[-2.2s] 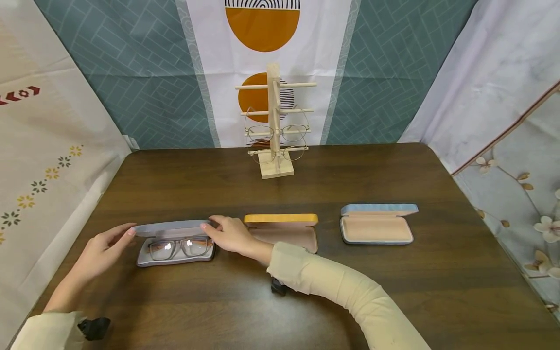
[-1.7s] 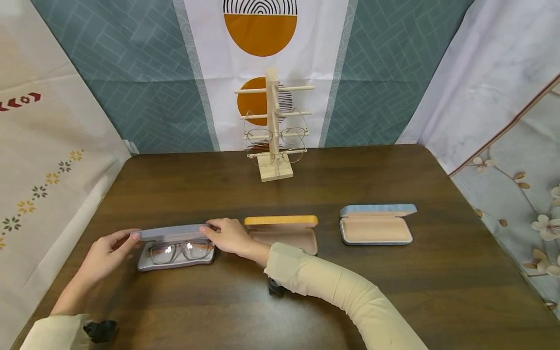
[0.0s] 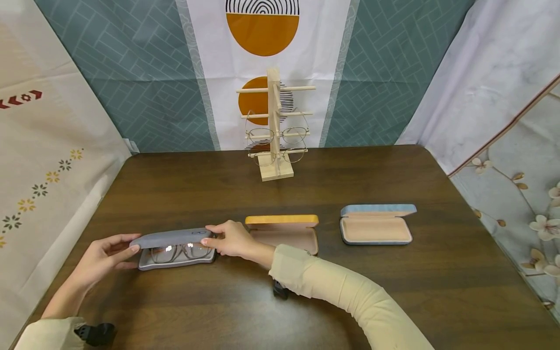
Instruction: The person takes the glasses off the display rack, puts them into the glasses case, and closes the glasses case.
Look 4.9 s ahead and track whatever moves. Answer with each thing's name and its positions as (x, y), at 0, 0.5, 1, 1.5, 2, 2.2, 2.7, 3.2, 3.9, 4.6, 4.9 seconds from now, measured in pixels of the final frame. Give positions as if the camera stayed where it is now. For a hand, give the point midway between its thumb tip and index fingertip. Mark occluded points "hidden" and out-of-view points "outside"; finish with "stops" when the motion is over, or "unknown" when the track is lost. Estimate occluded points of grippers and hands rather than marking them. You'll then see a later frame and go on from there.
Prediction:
left hand: (136, 243) (136, 246) (136, 249) (142, 254) (144, 252) (145, 249) (157, 243) (171, 234) (190, 220) (213, 212) (219, 208)
right hand: (200, 234) (200, 238) (200, 239) (201, 245) (208, 245) (210, 244) (217, 244) (230, 237) (261, 220) (286, 210) (294, 203)

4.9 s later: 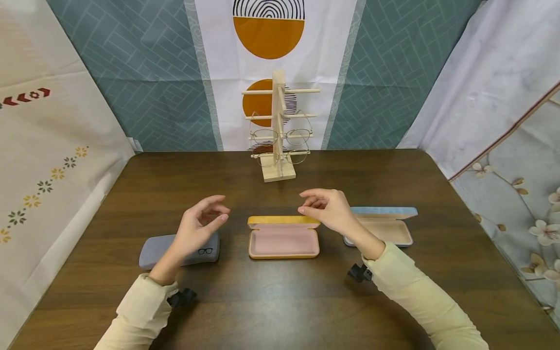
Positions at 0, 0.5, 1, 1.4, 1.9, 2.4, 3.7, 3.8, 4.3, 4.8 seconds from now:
left hand: (223, 207) (226, 189) (225, 178) (225, 167) (231, 156) (235, 143) (249, 129) stops
right hand: (298, 204) (304, 182) (305, 168) (309, 160) (312, 151) (314, 140) (308, 129) stops

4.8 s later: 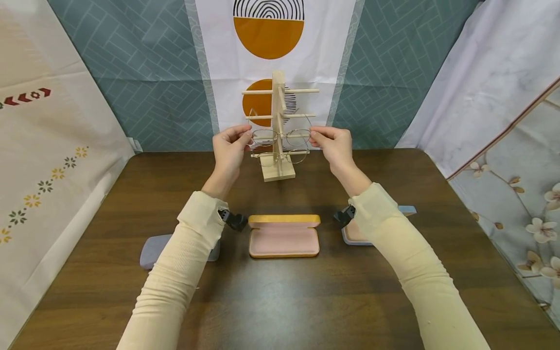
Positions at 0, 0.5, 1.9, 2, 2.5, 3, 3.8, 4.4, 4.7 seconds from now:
gold wire glasses with oval lenses: (281, 133) (281, 136) (285, 151) (285, 152) (287, 158) (288, 166) (288, 176) (290, 183) (290, 186)
left hand: (249, 128) (248, 131) (249, 146) (250, 148) (252, 156) (252, 163) (252, 172) (253, 180) (253, 183)
right hand: (308, 130) (310, 132) (317, 146) (317, 147) (320, 155) (321, 161) (321, 170) (322, 177) (322, 178)

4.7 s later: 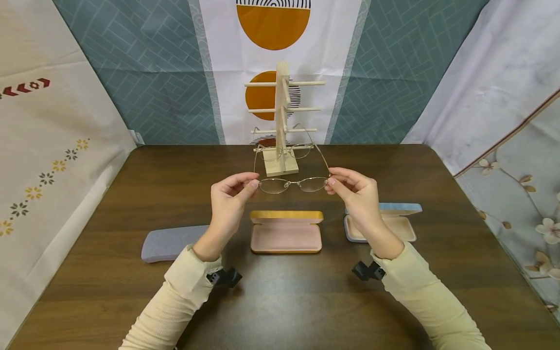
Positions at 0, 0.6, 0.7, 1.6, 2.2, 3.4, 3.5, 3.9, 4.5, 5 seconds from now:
gold wire glasses with oval lenses: (293, 183) (293, 190) (293, 191) (291, 197) stops
left hand: (255, 179) (256, 186) (256, 187) (253, 193) stops
right hand: (326, 175) (326, 181) (326, 182) (323, 187) (322, 190) (319, 192) (319, 192) (317, 194) stops

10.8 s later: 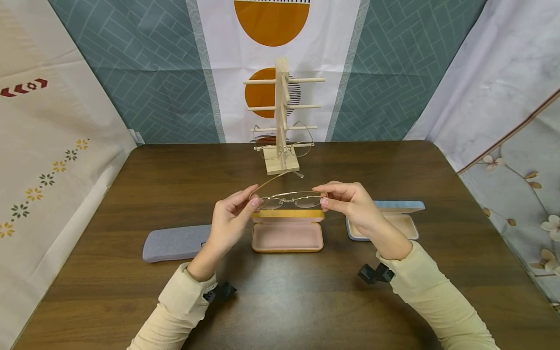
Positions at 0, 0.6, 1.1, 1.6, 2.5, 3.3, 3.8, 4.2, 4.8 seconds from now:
gold wire glasses with oval lenses: (288, 200) (288, 200) (288, 200) (287, 200) (288, 200) (287, 202) (287, 206) (289, 210) (289, 215)
left hand: (256, 193) (256, 195) (256, 195) (257, 196) (257, 198) (256, 200) (256, 203) (257, 209) (257, 215)
right hand: (314, 196) (313, 196) (313, 197) (313, 196) (313, 196) (312, 197) (313, 202) (314, 206) (315, 213)

